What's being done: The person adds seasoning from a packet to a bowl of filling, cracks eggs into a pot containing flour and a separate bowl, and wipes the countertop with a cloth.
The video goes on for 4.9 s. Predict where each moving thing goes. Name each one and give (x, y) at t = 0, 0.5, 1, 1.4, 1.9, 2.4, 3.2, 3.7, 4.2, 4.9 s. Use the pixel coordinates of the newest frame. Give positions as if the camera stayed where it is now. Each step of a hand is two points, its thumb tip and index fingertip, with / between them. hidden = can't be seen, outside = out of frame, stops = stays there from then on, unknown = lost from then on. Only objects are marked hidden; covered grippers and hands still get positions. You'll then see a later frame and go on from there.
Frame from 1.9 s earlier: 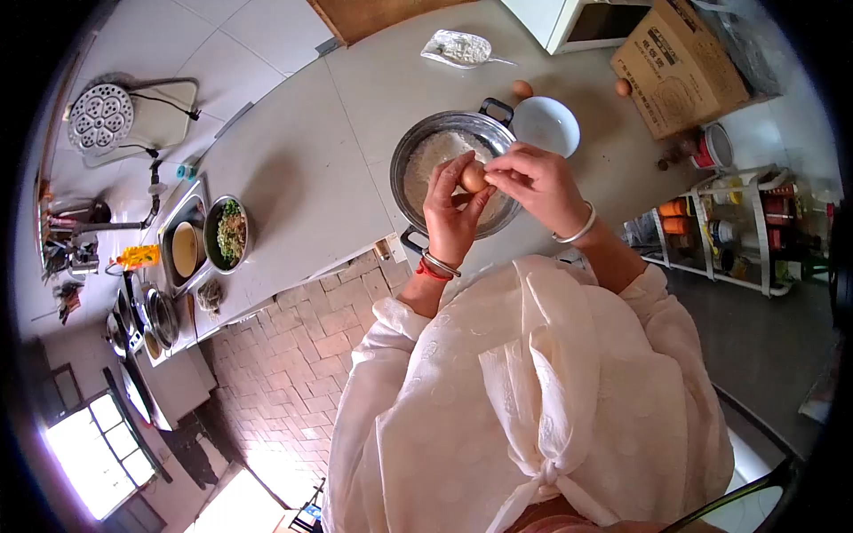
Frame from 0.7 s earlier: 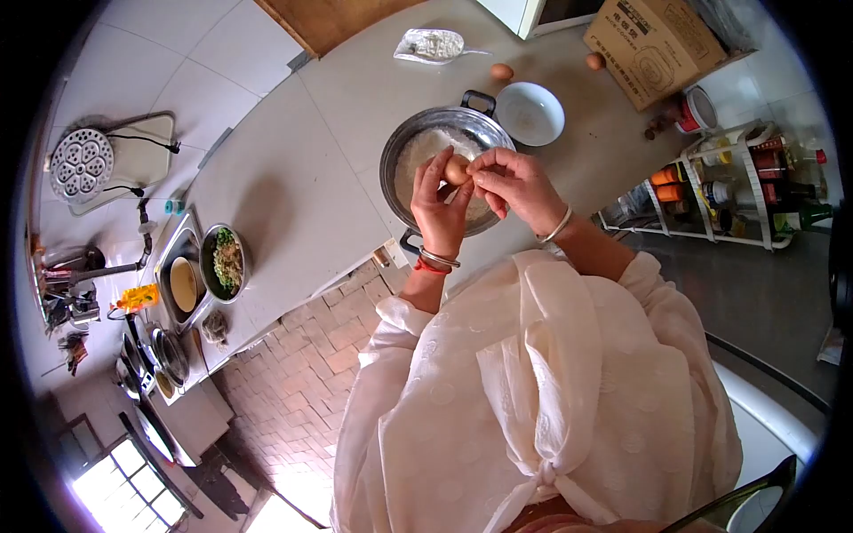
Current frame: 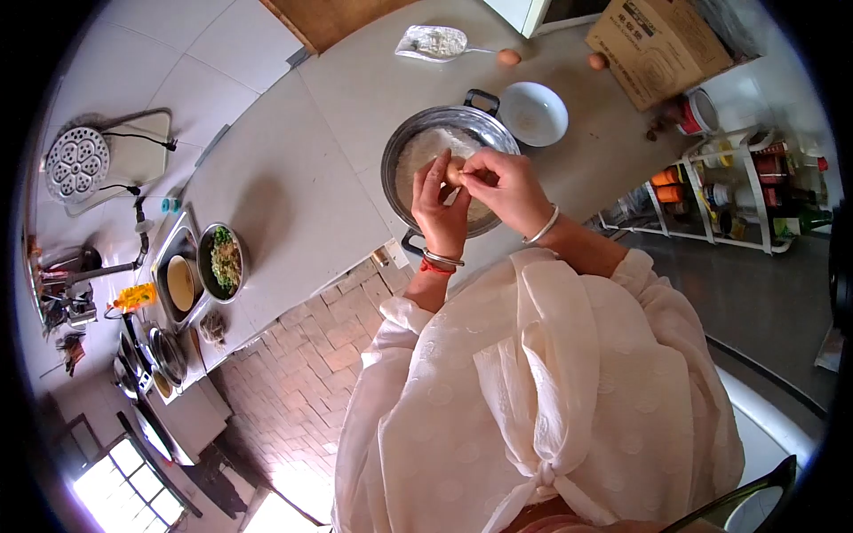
brown egg: (456, 171) (444, 170) (467, 170) (498, 168) (500, 168) (485, 156) (451, 159) (437, 133) (416, 124) (403, 125)
left hand: (471, 183)/(449, 151) (462, 178)/(437, 149) (480, 180)/(462, 146) (509, 181)/(495, 146) (514, 182)/(500, 148) (499, 173)/(482, 136) (446, 164)/(452, 137) (432, 141)/(437, 112) (408, 136)/(417, 102) (396, 136)/(402, 101)
right hand: (461, 176)/(469, 172) (535, 150)/(533, 163) (584, 158)/(590, 162) (565, 156)/(558, 168) (511, 166)/(519, 160) (500, 145)/(504, 138) (583, 180)/(578, 182) (585, 186)/(579, 189) (576, 180)/(574, 185) (571, 186)/(566, 190)

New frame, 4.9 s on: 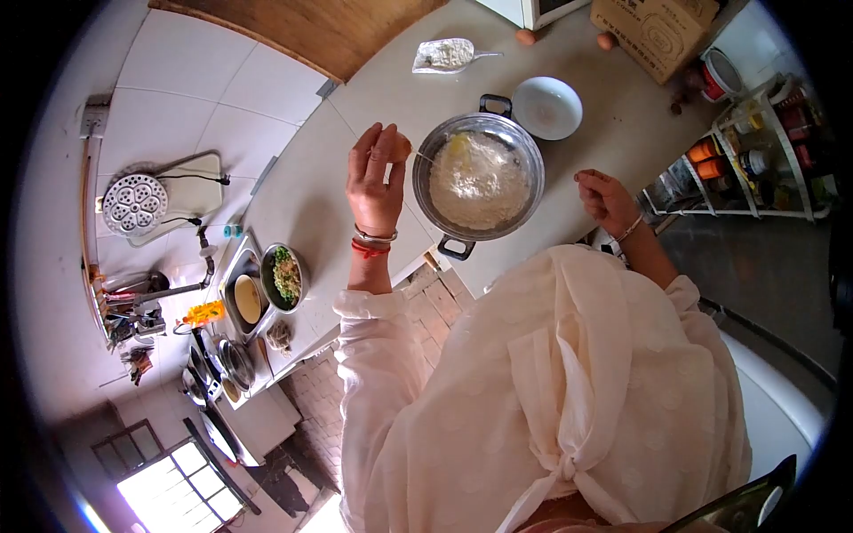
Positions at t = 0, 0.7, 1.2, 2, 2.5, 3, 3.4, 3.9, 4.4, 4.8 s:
brown egg: (400, 147) (397, 148) (397, 149) (395, 155) (397, 154) (411, 167) (422, 163) (413, 154) (388, 148) (389, 148)
left hand: (398, 156)/(392, 128) (393, 157)/(390, 128) (391, 158)/(390, 128) (388, 164)/(388, 134) (389, 162)/(388, 135) (399, 170)/(405, 149) (408, 167)/(415, 145) (399, 157)/(407, 135) (376, 151)/(381, 130) (376, 150)/(379, 130)
right hand: (583, 174)/(579, 179) (581, 178)/(579, 182) (596, 172)/(593, 183) (601, 182)/(597, 187) (594, 168)/(592, 190) (579, 187)/(571, 189) (572, 187)/(568, 191) (564, 184)/(563, 185) (556, 185)/(555, 188) (561, 188)/(560, 192)

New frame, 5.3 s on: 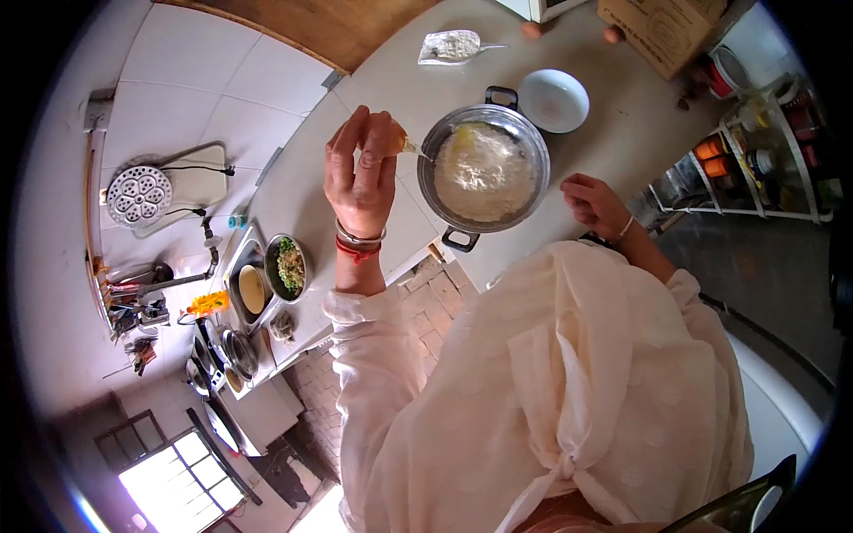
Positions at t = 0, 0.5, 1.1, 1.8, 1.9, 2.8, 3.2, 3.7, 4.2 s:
brown egg: (396, 137) (393, 136) (393, 135) (390, 139) (389, 141) (492, 141) (544, 140) (584, 93) (577, 78)
left hand: (387, 142)/(385, 116) (385, 139)/(383, 115) (385, 141)/(381, 114) (406, 147)/(380, 120) (406, 148)/(381, 121) (507, 154)/(487, 119) (547, 150)/(547, 117) (592, 109)/(578, 78) (588, 89)/(570, 67)
right hand: (566, 185)/(566, 187) (564, 185)/(563, 187) (565, 187)/(563, 189) (565, 188)/(564, 190) (564, 188)/(562, 191) (535, 127)/(536, 131) (553, 141)/(554, 133) (606, 86)/(602, 90) (583, 72)/(580, 70)

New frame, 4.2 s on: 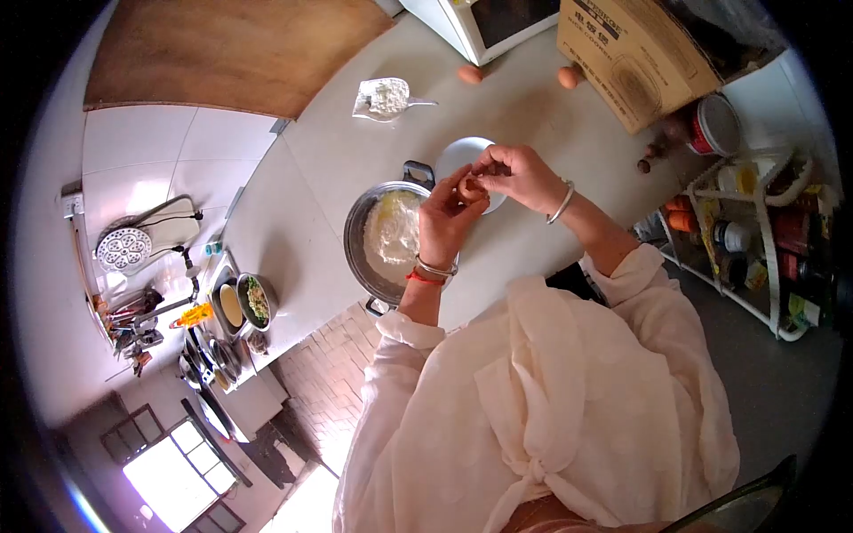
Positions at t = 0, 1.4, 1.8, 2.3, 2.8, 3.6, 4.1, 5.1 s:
brown egg: (472, 187) (451, 161) (437, 176) (456, 299) (373, 463) (364, 499) hidden hidden
left hand: (483, 201)/(469, 169) (452, 170)/(466, 153) (457, 188)/(436, 156) (468, 312)/(453, 278) (381, 464)/(367, 459) (363, 500)/(359, 507) (433, 515)/(435, 513) (403, 507)/(407, 506)
right hand: (478, 180)/(479, 174) (550, 172)/(551, 179) (558, 176)/(551, 186) (548, 199)/(541, 210) (381, 416)/(389, 420) (362, 496)/(368, 494) outside outside

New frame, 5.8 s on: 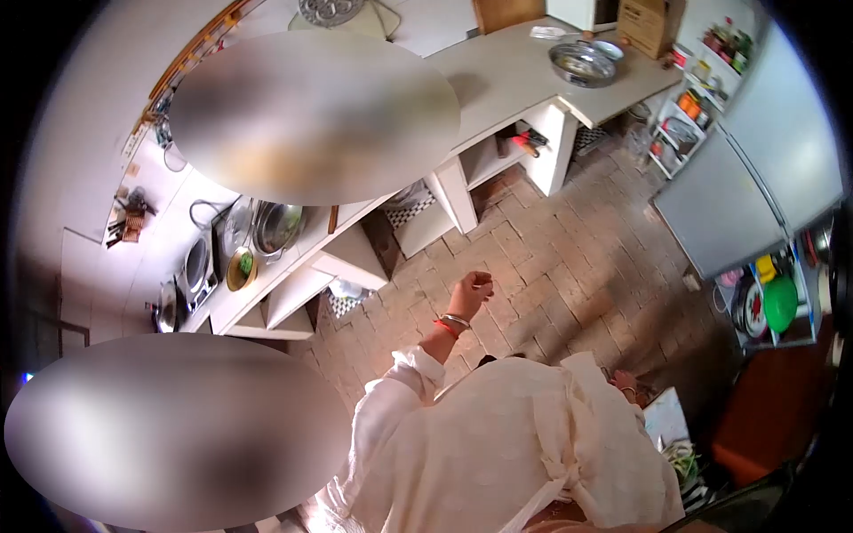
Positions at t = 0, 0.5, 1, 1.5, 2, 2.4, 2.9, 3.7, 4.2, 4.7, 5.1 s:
metal bowl of chopped filling: (431, 90) (431, 90) (431, 90) (431, 90) (425, 82) (405, 87) (361, 116) (367, 118) (367, 121) (379, 120) (388, 130)
grey wiping cloth: (383, 154) (383, 154) (379, 161) (476, 112) (507, 62) (477, 69) (450, 61) (387, 106) (446, 73) (427, 150) (455, 93)
left hand: (490, 283)/(490, 277) (469, 240)/(461, 235) (380, 197)/(378, 195) (383, 132)/(385, 133) (421, 114)/(422, 115) (405, 119)/(405, 119) (371, 146)/(365, 149) (377, 144)/(373, 147) (370, 151)/(368, 152) (377, 150)/(379, 148) (383, 158)/(387, 157)
right hand: (616, 369)/(619, 367) (567, 215)/(567, 198) (378, 171)/(365, 163) (480, 113)/(481, 110) (507, 65)/(513, 57) (483, 73)/(479, 64) (453, 58)/(449, 53) (396, 99)/(389, 99) (442, 75)/(436, 69) (425, 134)/(420, 134) (458, 92)/(448, 87)

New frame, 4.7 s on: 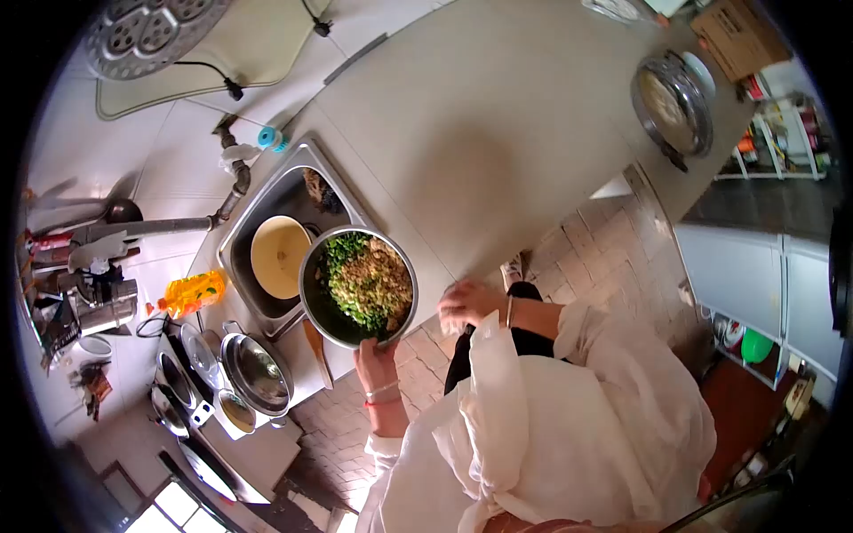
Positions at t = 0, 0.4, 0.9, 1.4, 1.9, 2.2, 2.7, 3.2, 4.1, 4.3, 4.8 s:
metal bowl of chopped filling: (357, 286) (372, 275) (362, 234) (359, 216) (353, 200) stops
grey wiping cloth: (448, 314) (480, 147) (617, 179) (514, 322) (547, 333) (454, 340) (501, 282) (516, 265) stops
left hand: (370, 339)/(372, 329) (378, 327)/(381, 316) (357, 283)/(368, 274) (344, 272)/(365, 263) (470, 407)/(477, 403) (471, 413)/(476, 394) (603, 289)/(594, 261) (765, 260)/(753, 234) (809, 257)/(807, 241) (809, 268)/(806, 254) (823, 256)/(822, 245)
right hand: (450, 315)/(439, 314) (494, 167)/(477, 158) (626, 211)/(628, 186) (533, 367)/(531, 355) (558, 379)/(557, 372) (468, 402)/(462, 377) (816, 278)/(812, 272) (799, 126)/(796, 122) (793, 284)/(803, 271) (794, 284)/(805, 273) (801, 278)/(810, 266)

